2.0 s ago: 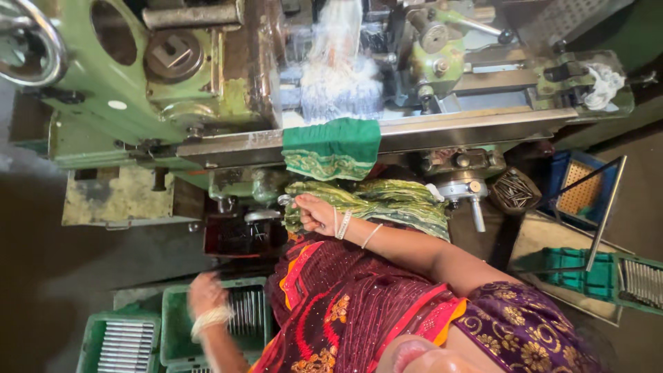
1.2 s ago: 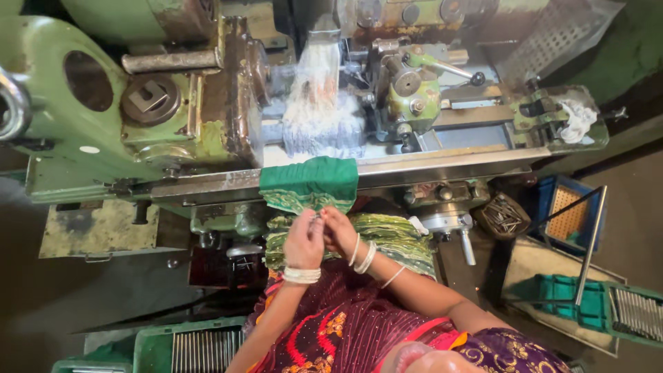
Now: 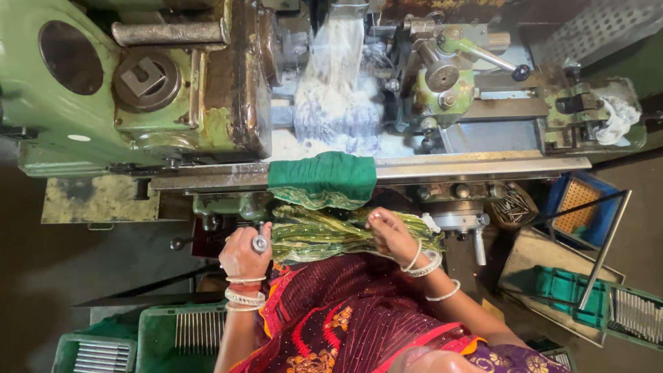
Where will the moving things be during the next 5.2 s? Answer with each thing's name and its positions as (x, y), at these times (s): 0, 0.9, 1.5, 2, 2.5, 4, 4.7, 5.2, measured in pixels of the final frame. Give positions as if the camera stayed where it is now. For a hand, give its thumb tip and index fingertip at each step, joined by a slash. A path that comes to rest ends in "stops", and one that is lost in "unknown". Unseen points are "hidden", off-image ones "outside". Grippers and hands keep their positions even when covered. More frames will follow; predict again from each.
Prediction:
steel shaft: (260, 233) (298, 140) (362, 67) (357, 68) (360, 65) (356, 57) (347, 59) (346, 47)
steel shaft: hidden (361, 36) (361, 36) (361, 36) (361, 36) (361, 36) (354, 42) (350, 47)
metal drive dog clamp: (260, 243) (296, 137) (333, 45) (329, 46) (329, 45) (329, 38) (318, 52) (317, 49)
small metal hex key: (374, 216) (465, 120) hidden hidden hidden hidden hidden hidden
left hand: (270, 224)/(256, 243) (325, 121)/(305, 141) (340, 30)/(339, 45) (335, 30)/(340, 38) (332, 27)/(343, 42) (333, 13)/(338, 28) (320, 29)/(330, 46) (314, 23)/(326, 28)
right hand: (373, 219)/(371, 227) (467, 122)/(466, 123) (510, 62)/(511, 60) (515, 77)/(512, 67) (518, 79)/(515, 66) (514, 64)/(510, 63) (518, 56)/(519, 48) (519, 52)/(519, 46)

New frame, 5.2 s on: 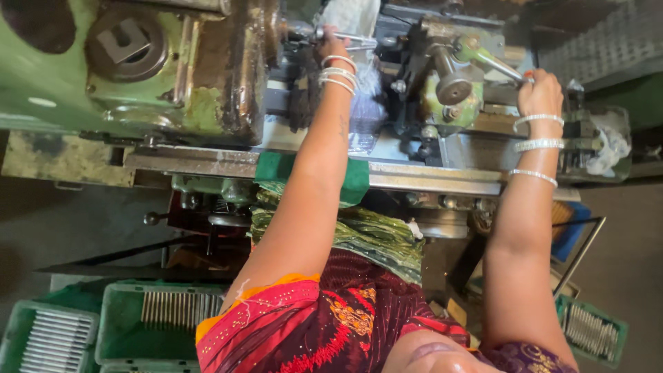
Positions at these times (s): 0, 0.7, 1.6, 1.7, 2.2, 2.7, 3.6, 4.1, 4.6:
tailstock lever with black knob: (498, 65) (499, 82) stops
steel shaft: (353, 48) (348, 60) (177, 145) (134, 203) (180, 279) (208, 287) (177, 344) hidden hidden
metal drive dog clamp: (319, 34) (315, 35) (307, 50) hidden hidden hidden hidden hidden hidden
metal drive dog clamp: hidden hidden (157, 150) (116, 202) (176, 281) (200, 294) (232, 234) (235, 231) (219, 239)
small metal hex key: hidden (568, 134) (384, 209) (368, 216) (203, 251) hidden hidden hidden hidden
left hand: (319, 6)/(331, 14) (336, 12)/(338, 27) (171, 157)/(157, 144) (125, 200)/(117, 193) (186, 272)/(167, 272) (209, 279)/(194, 275) (155, 335)/(162, 333) outside (130, 368)/outside
right hand: (526, 73)/(527, 67) (575, 122)/(586, 97) (415, 214)/(414, 206) (363, 223)/(362, 215) (186, 251)/(189, 251) (209, 271)/(213, 280) (256, 228)/(262, 229) (256, 227)/(262, 229) (236, 234)/(239, 237)

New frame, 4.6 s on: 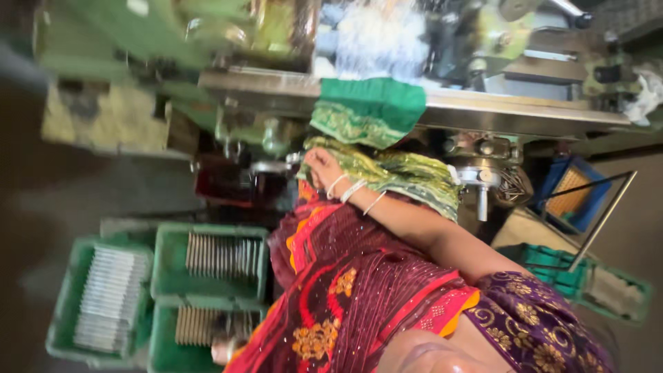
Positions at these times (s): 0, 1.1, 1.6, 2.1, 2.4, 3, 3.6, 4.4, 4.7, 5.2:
tailstock lever with black knob: (565, 7) (565, 7) (565, 7) (565, 7) (565, 7) (565, 7) (565, 7) outside stops
steel shaft: (228, 328) (331, 174) (342, 167) (341, 162) (292, 145) (331, 125) outside outside stops
metal drive dog clamp: (294, 159) (335, 141) (341, 163) (337, 171) (288, 157) (325, 140) outside outside stops
small metal hex key: hidden (340, 141) (357, 144) (376, 148) (471, 128) (524, 119) outside hidden hidden hidden
left hand: (209, 280)/(197, 287) (331, 146)/(330, 134) (350, 162)/(339, 153) (345, 155)/(325, 167) (296, 136)/(283, 155) (334, 119)/(317, 136) outside outside stops
right hand: (306, 157)/(308, 160) (353, 140)/(349, 146) (342, 158)/(344, 173) (375, 151)/(373, 159) (459, 130)/(458, 133) (516, 119)/(514, 121) outside (572, 18)/(570, 11) stops

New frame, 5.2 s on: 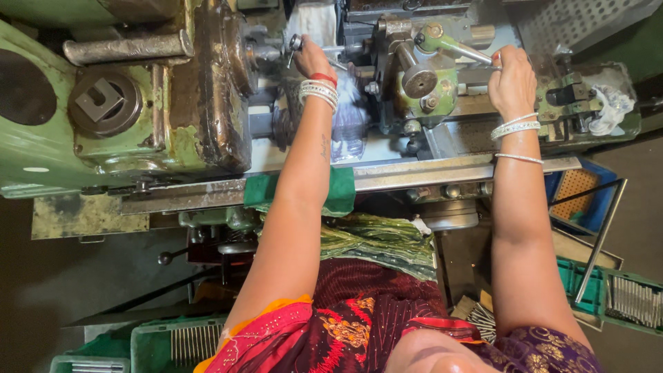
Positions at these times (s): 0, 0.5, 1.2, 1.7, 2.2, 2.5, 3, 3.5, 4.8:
steel shaft: (329, 49) (329, 49) (326, 74) (323, 67) (323, 78) (328, 65) (183, 168) (189, 319) hidden
steel shaft: (327, 60) (328, 60) (321, 60) (311, 52) (315, 53) (316, 51) (316, 51) hidden hidden
metal drive dog clamp: (282, 52) (282, 52) hidden hidden hidden hidden (168, 162) (192, 300) (264, 238)
metal drive dog clamp: (295, 42) (298, 42) (290, 56) (284, 53) (285, 57) (287, 56) (287, 56) hidden hidden
small metal hex key: hidden hidden hidden hidden (593, 110) (531, 150) (459, 198) (237, 261) hidden
left hand: (299, 28)/(303, 40) (300, 25)/(307, 38) (290, 36)/(298, 43) (282, 26)/(294, 25) (313, 27)/(316, 32) (360, 66)/(339, 57) (193, 170)/(174, 158) (202, 292)/(186, 295) (244, 327)/(235, 321)
right hand: (501, 65)/(498, 60) (502, 64)/(497, 58) (502, 60)/(499, 55) (493, 74)/(491, 68) (599, 103)/(599, 81) (533, 171)/(530, 169) (453, 199)/(453, 190) (225, 270)/(228, 269) (278, 239)/(279, 240)

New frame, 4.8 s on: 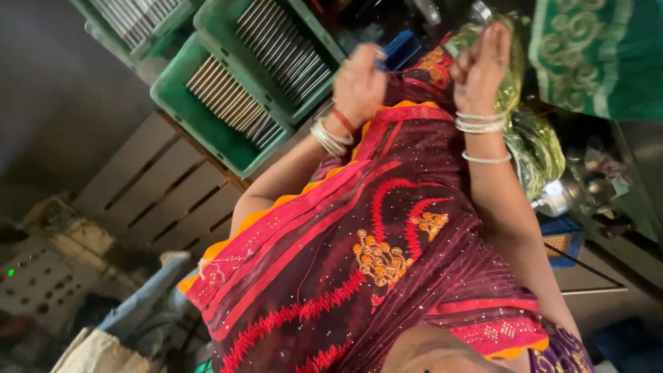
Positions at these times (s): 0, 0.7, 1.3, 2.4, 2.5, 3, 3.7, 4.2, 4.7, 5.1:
steel shaft: hidden hidden (232, 117) outside outside (485, 78) (488, 72) (493, 95) outside outside
metal drive dog clamp: (482, 13) (471, 28) (442, 36) outside (494, 9) (536, 42) (494, 69) (495, 94) outside outside
left hand: (378, 67)/(380, 54) (223, 58)/(225, 48) (241, 105)/(227, 98) outside outside (528, 62)/(554, 32) (512, 72)/(498, 59) (509, 98)/(490, 86) outside outside
right hand: (487, 32)/(482, 34) (480, 39)/(477, 44) (458, 42)/(454, 49) (477, 18)/(468, 25) (501, 32)/(488, 37) (537, 66)/(523, 66) (493, 60)/(462, 87) (500, 88)/(478, 107) outside outside

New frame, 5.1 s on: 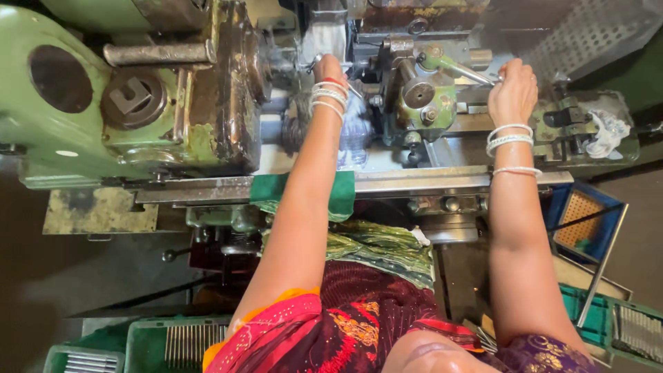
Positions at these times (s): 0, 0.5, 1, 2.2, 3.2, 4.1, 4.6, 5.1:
steel shaft: (344, 64) (344, 64) (344, 64) (344, 64) hidden (318, 74) (321, 69) (326, 70)
steel shaft: (347, 85) (343, 80) (340, 73) (340, 75) (336, 82) (329, 72) stops
metal drive dog clamp: (316, 62) (314, 60) (309, 58) (309, 58) (306, 70) (302, 66) (299, 68) (296, 69)
left hand: (326, 51)/(333, 53) (319, 48)/(321, 57) (311, 44)/(316, 54) (311, 44)/(316, 54) (308, 52)/(318, 65) (300, 52)/(308, 53) (296, 48)/(312, 49) (295, 49)/(312, 52)
right hand: (504, 74)/(504, 69) (493, 83)/(491, 76) (492, 86)/(491, 77) (491, 86)/(491, 79) (489, 81)/(491, 77) (495, 80)/(497, 73) (490, 77)/(491, 73) (481, 100)/(481, 96)

